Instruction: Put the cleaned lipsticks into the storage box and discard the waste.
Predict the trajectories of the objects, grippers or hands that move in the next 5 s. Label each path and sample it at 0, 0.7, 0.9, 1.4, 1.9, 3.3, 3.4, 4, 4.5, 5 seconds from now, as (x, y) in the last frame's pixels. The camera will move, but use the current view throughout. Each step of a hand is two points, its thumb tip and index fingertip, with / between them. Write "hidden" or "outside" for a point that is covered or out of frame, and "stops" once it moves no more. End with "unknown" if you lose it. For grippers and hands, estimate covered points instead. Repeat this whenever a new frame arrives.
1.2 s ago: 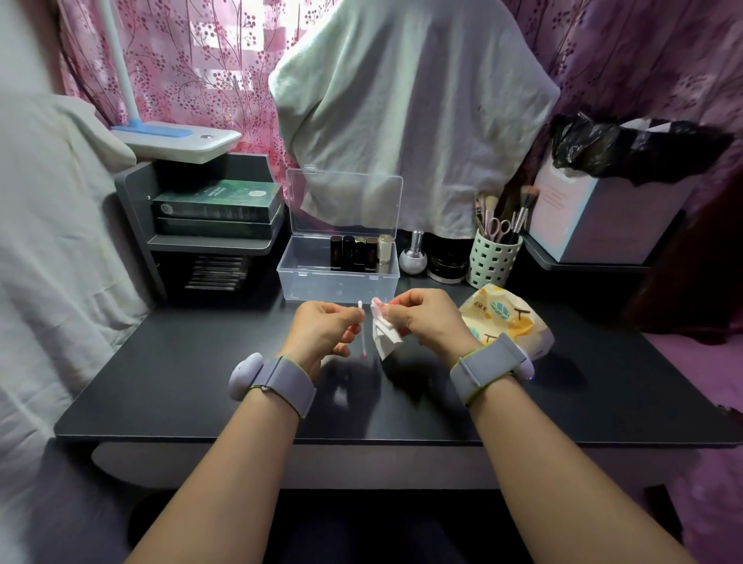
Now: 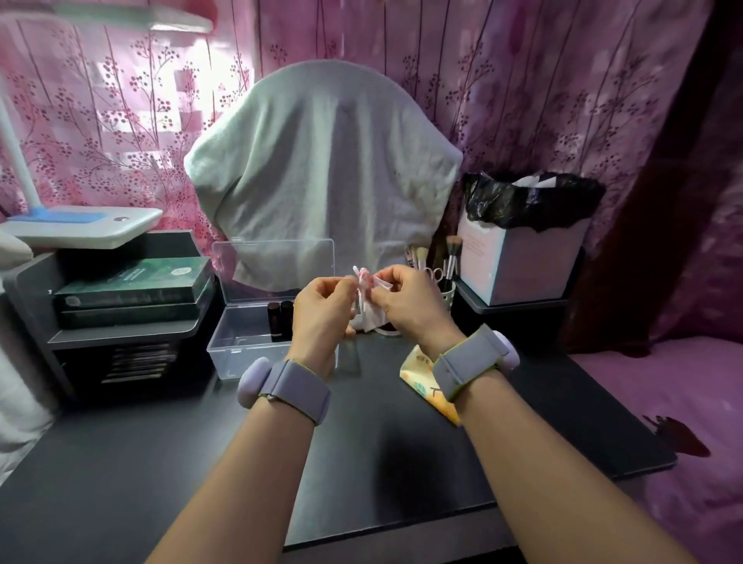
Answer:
crumpled white tissue with pink stains: (370, 305) (467, 179) (486, 160) (514, 146) (494, 182) hidden hidden hidden hidden hidden
cotton swab: (360, 291) (476, 156) (495, 140) (517, 132) hidden hidden hidden hidden hidden hidden
left hand: (353, 281)/(356, 286) (426, 214)/(436, 224) (443, 199)/(451, 211) (457, 173)/(462, 188) (452, 182)/(457, 196) (392, 190)/(399, 204) (396, 197)/(403, 210) (446, 243)/(453, 259) (455, 272)/(460, 289) (454, 289)/(461, 302)
right hand: (360, 275)/(371, 290) (463, 146)/(471, 166) (485, 128)/(492, 150) (508, 125)/(523, 141) (506, 180)/(506, 181) (459, 142)/(470, 169) (446, 160)/(460, 180) (463, 253)/(481, 270) (477, 327)/(487, 339) (473, 346)/(476, 346)

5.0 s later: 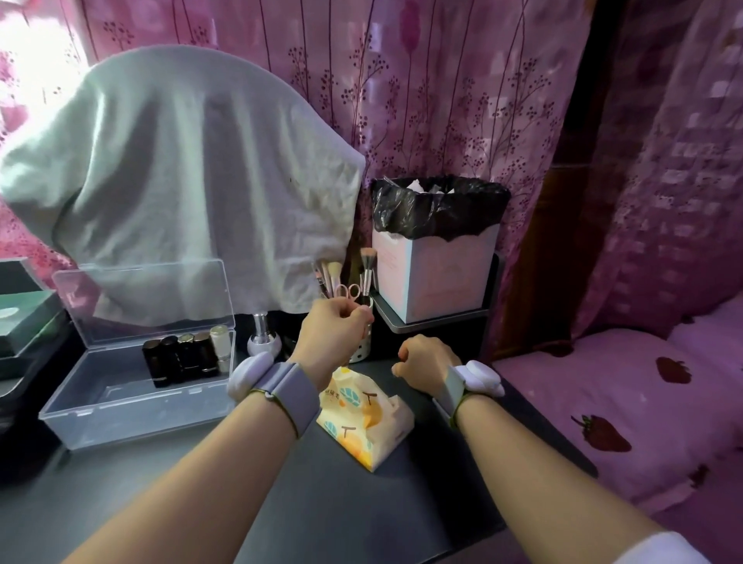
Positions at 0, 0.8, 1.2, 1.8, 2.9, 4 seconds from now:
left hand: (363, 307)/(372, 322) (353, 306)/(362, 318) (351, 304)/(360, 317) (355, 301)/(364, 313) (356, 203)/(365, 217) (363, 195)/(371, 210)
right hand: (396, 366)/(401, 365) (400, 370)/(402, 370) (396, 381)/(387, 376) (402, 360)/(397, 366) (383, 195)/(383, 201) (426, 166)/(432, 178)

